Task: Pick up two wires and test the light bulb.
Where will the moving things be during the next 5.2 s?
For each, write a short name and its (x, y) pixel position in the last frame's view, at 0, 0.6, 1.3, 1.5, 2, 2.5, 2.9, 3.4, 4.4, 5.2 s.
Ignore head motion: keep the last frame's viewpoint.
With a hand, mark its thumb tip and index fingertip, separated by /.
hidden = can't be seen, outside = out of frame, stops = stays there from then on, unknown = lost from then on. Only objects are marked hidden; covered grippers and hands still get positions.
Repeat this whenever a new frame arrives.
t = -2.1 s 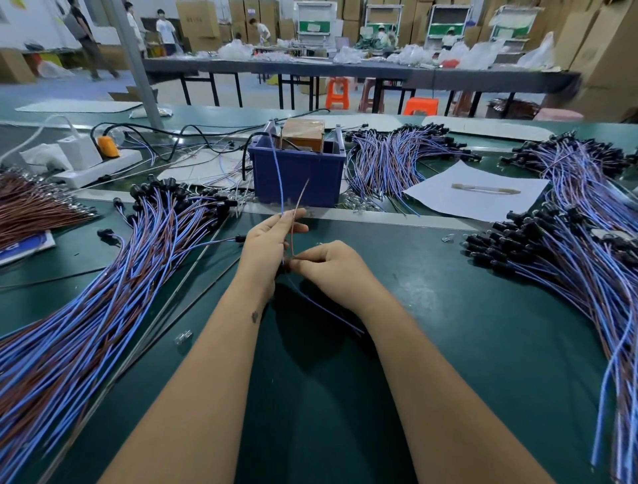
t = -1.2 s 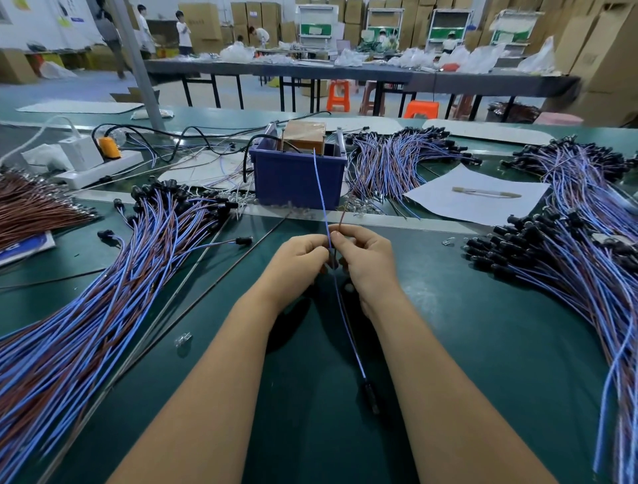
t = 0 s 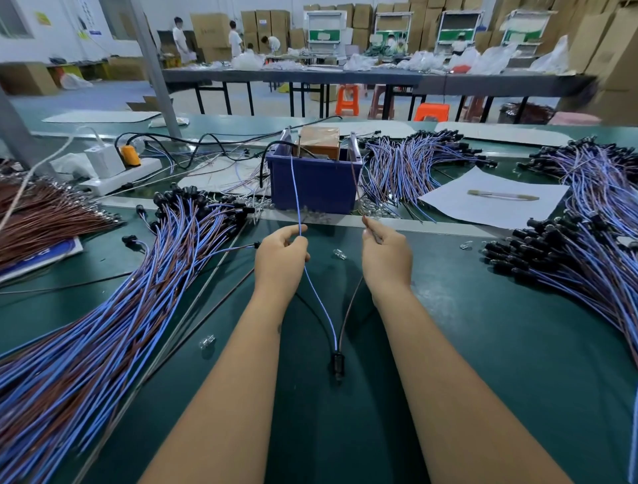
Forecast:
light bulb with black socket and blue and brown wires: (310, 282) (311, 286) (312, 287) (313, 287) (312, 288) (329, 286) (326, 285) (341, 218) (462, 289) hidden
left hand: (298, 241)/(306, 226) (303, 241)/(316, 224) (304, 241)/(316, 224) (304, 241)/(316, 224) (304, 241)/(316, 224) (319, 238)/(327, 225) (315, 226)/(325, 232) (286, 215)/(289, 223) (427, 266)/(427, 265) (482, 308)/(511, 310)
right hand: (370, 229)/(364, 213) (359, 235)/(353, 222) (359, 232)/(351, 220) (358, 232)/(350, 219) (357, 232)/(350, 219) (347, 231)/(337, 209) (328, 240)/(318, 234) (338, 220)/(328, 208) (510, 212)/(486, 223) (531, 243)/(536, 226)

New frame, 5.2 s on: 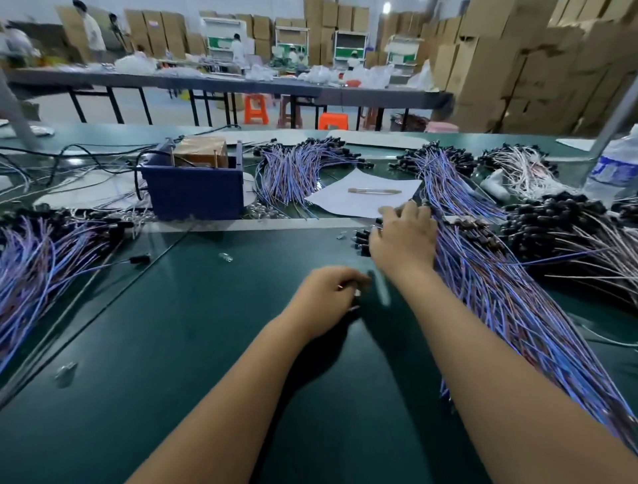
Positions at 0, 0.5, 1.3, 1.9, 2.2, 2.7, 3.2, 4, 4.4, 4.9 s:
light bulb with black socket and blue and brown wires: (102, 266) (144, 260) (198, 235) (237, 265) (228, 275) (231, 283) (213, 280) (209, 285) stops
left hand: (347, 285)/(368, 283) (129, 271)/(132, 246) (258, 241)/(261, 271) (208, 228)/(223, 241) (211, 242)/(216, 240) (225, 258)/(231, 256) (182, 240)/(184, 226) (172, 248)/(181, 227) (172, 247)/(182, 231) (168, 245)/(173, 229)
right hand: (381, 227)/(386, 213) (212, 262)/(215, 248) (250, 222)/(223, 230) (220, 246)/(211, 246) (211, 252)/(204, 257) (218, 243)/(210, 249) (251, 224)/(246, 227) (258, 230)/(252, 232) stops

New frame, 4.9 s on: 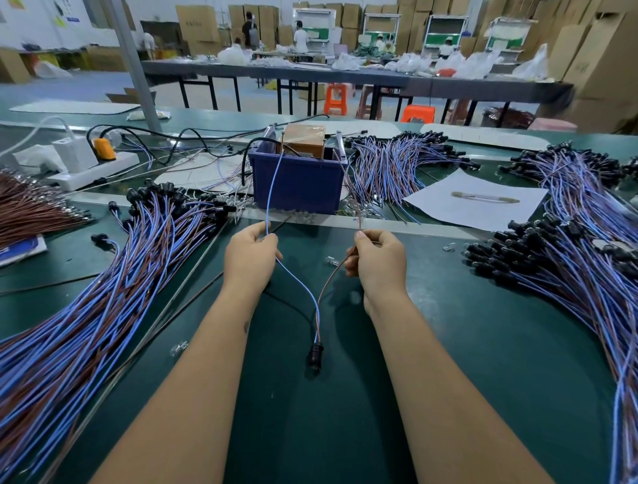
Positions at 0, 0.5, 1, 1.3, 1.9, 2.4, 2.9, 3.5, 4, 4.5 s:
light bulb with black socket and blue and brown wires: (295, 277) (294, 279) (290, 281) (290, 282) (291, 283) (291, 284) (316, 281) (303, 244) (337, 230) (537, 325)
left hand: (269, 235)/(276, 220) (268, 236)/(272, 219) (259, 235)/(270, 224) (264, 234)/(272, 216) (269, 237)/(278, 213) (268, 236)/(277, 212) (305, 230)/(316, 229) (281, 214)/(281, 223) (308, 229)/(304, 234) (539, 320)/(570, 314)
right hand: (361, 234)/(356, 238) (352, 235)/(347, 236) (344, 238)/(340, 240) (342, 238)/(338, 240) (338, 238)/(334, 241) (338, 238)/(332, 241) (326, 235)/(321, 234) (285, 261)/(289, 221) (382, 217)/(361, 221) (520, 216)/(511, 245)

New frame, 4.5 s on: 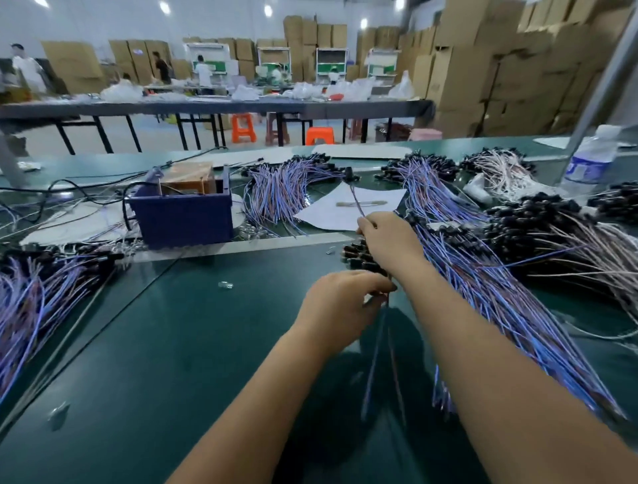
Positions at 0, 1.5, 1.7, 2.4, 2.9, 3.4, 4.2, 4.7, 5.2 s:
light bulb with black socket and blue and brown wires: hidden hidden hidden hidden (75, 259) (198, 261) (214, 309) (222, 310) (232, 300)
left hand: (376, 294)/(394, 284) (123, 284)/(121, 275) (107, 293)/(105, 288) (112, 290)/(117, 280) (101, 276)/(101, 251) (227, 267)/(241, 281) (193, 261)/(205, 264) (189, 264)/(198, 265) (142, 263)/(151, 253)
right hand: (362, 217)/(363, 240) (185, 291)/(183, 284) (188, 292)/(185, 289) (190, 292)/(184, 292) (177, 295)/(164, 300) (233, 236)/(188, 249) (193, 274)/(194, 260) (208, 263)/(207, 269) (235, 251)/(230, 249)

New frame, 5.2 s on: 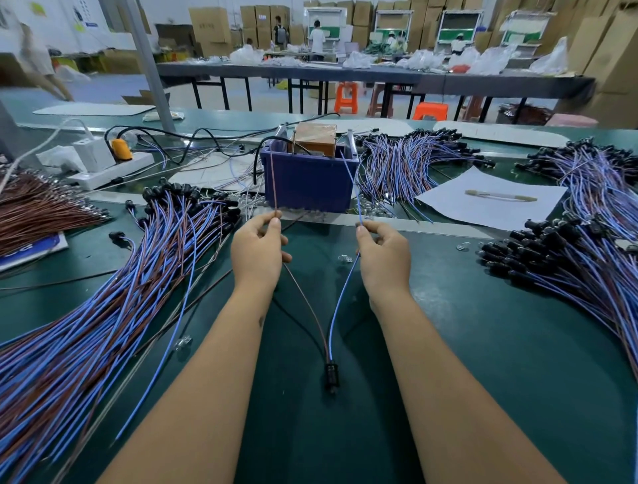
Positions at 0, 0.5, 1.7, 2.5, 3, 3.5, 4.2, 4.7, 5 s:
light bulb with black socket and blue and brown wires: (348, 277) (346, 279) (340, 279) (339, 279) (330, 283) (305, 246) (342, 232) (510, 267) (621, 323)
left hand: (270, 219)/(279, 211) (275, 225)/(285, 218) (270, 219)/(280, 209) (272, 219)/(281, 208) (318, 231)/(331, 226) (290, 220)/(293, 222) (327, 248)/(328, 249) (513, 305)/(527, 300) (625, 344)/outside
right hand: (361, 225)/(356, 222) (357, 232)/(350, 220) (353, 232)/(344, 221) (351, 234)/(342, 222) (324, 237)/(319, 218) (300, 263)/(291, 219) (381, 212)/(364, 213) (501, 206)/(482, 220) (616, 246)/(618, 273)

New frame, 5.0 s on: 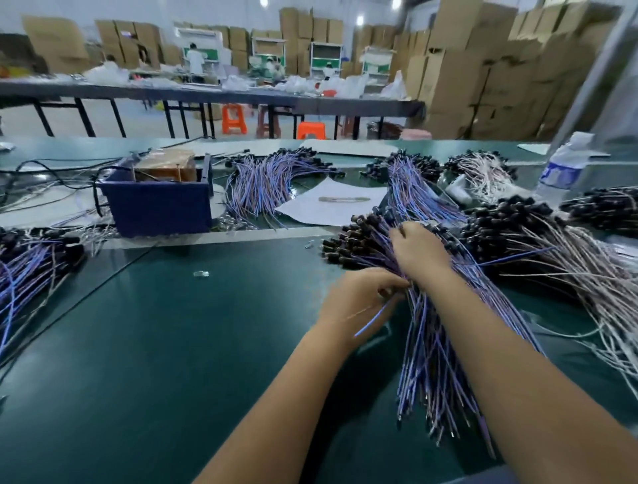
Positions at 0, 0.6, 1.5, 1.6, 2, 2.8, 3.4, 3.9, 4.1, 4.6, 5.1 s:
light bulb with black socket and blue and brown wires: hidden hidden hidden hidden (25, 313) (135, 245) (210, 256) (181, 295) (183, 295) (194, 288) (196, 287)
left hand: (394, 293)/(405, 283) (354, 294)/(375, 290) (90, 281)/(84, 274) (74, 283)/(74, 273) (35, 295)/(17, 264) (209, 242)/(210, 233) (164, 279)/(185, 268) (163, 257)/(165, 253) (162, 259)/(160, 248) (127, 261)/(138, 243) (130, 263)/(134, 246)
right hand: (394, 226)/(398, 245) (382, 240)/(391, 222) (180, 275)/(167, 271) (181, 274)/(167, 272) (178, 274)/(164, 276) (182, 260)/(169, 260) (211, 241)/(195, 249) (159, 264)/(160, 275) (164, 267)/(163, 272) (184, 258)/(176, 254) (185, 255)/(175, 250)

